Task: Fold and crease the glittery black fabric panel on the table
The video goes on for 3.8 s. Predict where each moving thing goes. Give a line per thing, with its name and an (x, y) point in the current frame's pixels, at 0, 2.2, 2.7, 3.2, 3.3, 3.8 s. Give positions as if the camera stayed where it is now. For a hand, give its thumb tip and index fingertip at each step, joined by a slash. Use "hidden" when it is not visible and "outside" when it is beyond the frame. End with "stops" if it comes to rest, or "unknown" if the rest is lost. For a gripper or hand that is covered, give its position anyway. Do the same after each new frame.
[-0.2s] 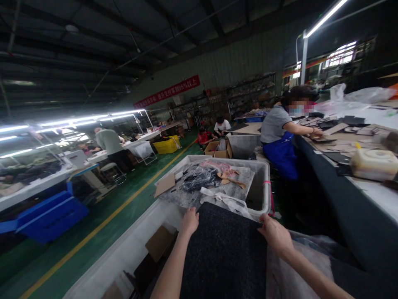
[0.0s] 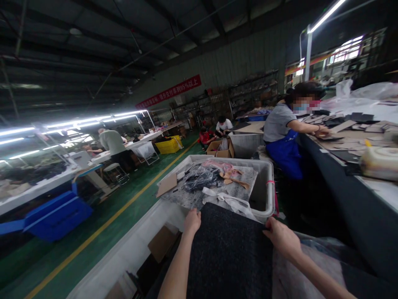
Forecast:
glittery black fabric panel: (229, 262) (217, 263) (224, 261) (224, 260) (220, 260) (221, 255)

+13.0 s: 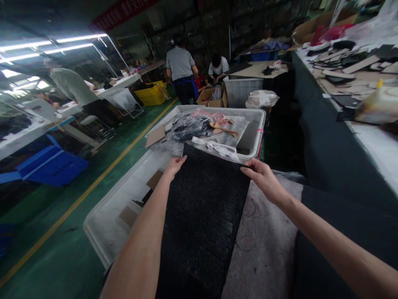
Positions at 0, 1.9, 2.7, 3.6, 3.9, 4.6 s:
glittery black fabric panel: (200, 233) (183, 242) (185, 242) (182, 247) stops
left hand: (185, 157)/(183, 158) (182, 176)/(180, 174) (182, 182)/(182, 180) (179, 189)/(177, 186) (175, 188)/(173, 186) (164, 210)/(167, 200)
right hand: (241, 168)/(244, 171) (233, 195)/(233, 198) (229, 222)/(229, 218) (222, 259)/(224, 248) (219, 260)/(218, 247) (214, 286)/(212, 270)

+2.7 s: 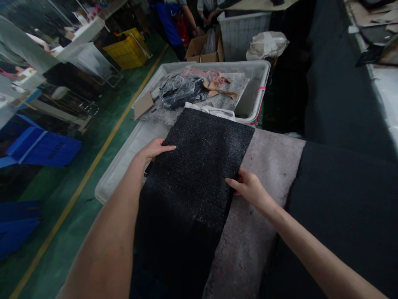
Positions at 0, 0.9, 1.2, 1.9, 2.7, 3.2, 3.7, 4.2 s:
left hand: (177, 148)/(176, 147) (174, 155)/(172, 153) (170, 155)/(169, 154) (162, 175)/(164, 168) (152, 195)/(155, 189) (144, 214)/(149, 206) (141, 217)/(148, 208) (139, 215)/(145, 207)
right hand: (226, 180)/(227, 177) (221, 208)/(222, 201) (218, 209)/(217, 201) (214, 227)/(212, 217) (206, 249)/(204, 242) (204, 260)/(205, 254) (199, 280)/(196, 275) (190, 286)/(189, 280)

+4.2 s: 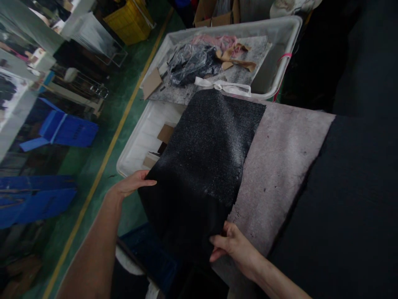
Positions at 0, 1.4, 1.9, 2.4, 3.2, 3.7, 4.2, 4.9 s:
glittery black fabric panel: (194, 179) hidden (195, 181) (195, 183) (197, 188) (196, 192) (194, 199) (190, 201)
right hand: (205, 241)/(202, 237) (244, 200)/(241, 203) (231, 157)/(239, 149) (230, 158)/(236, 149) (233, 167)/(236, 151) (242, 166)/(245, 171) (231, 180)/(244, 154) (230, 189)/(230, 172)

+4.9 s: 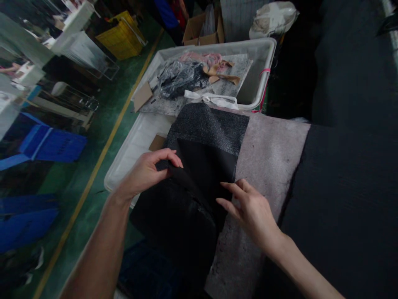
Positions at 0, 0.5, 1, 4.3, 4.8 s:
glittery black fabric panel: (177, 220) (175, 217) (173, 211) hidden hidden
left hand: (178, 169)/(178, 168) (183, 170)/(192, 167) (182, 167)/(191, 168) unknown
right hand: (220, 202)/(219, 184) (204, 193)/(200, 190) (205, 195)/(201, 189) unknown

